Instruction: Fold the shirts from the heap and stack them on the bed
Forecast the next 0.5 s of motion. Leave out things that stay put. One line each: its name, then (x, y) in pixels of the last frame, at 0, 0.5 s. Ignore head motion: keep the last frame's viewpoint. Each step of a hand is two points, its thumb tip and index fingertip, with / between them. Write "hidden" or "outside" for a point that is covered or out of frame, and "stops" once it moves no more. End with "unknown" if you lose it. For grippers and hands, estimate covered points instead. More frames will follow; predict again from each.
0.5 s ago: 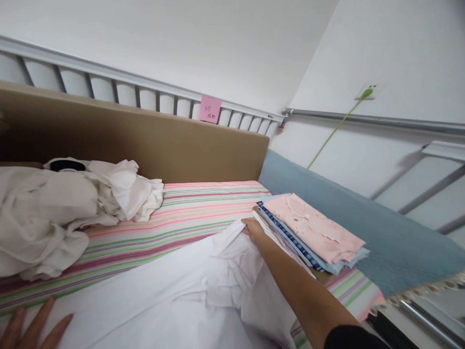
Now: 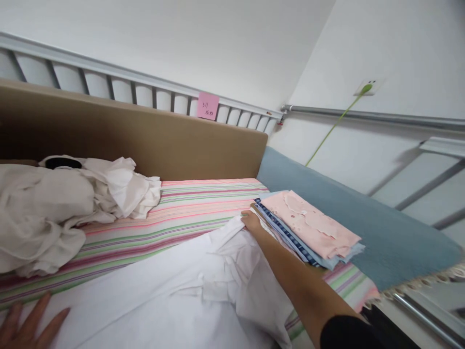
white dress shirt: (171, 296) (181, 292)
right hand: (239, 213)/(241, 213) (267, 231)/(259, 230)

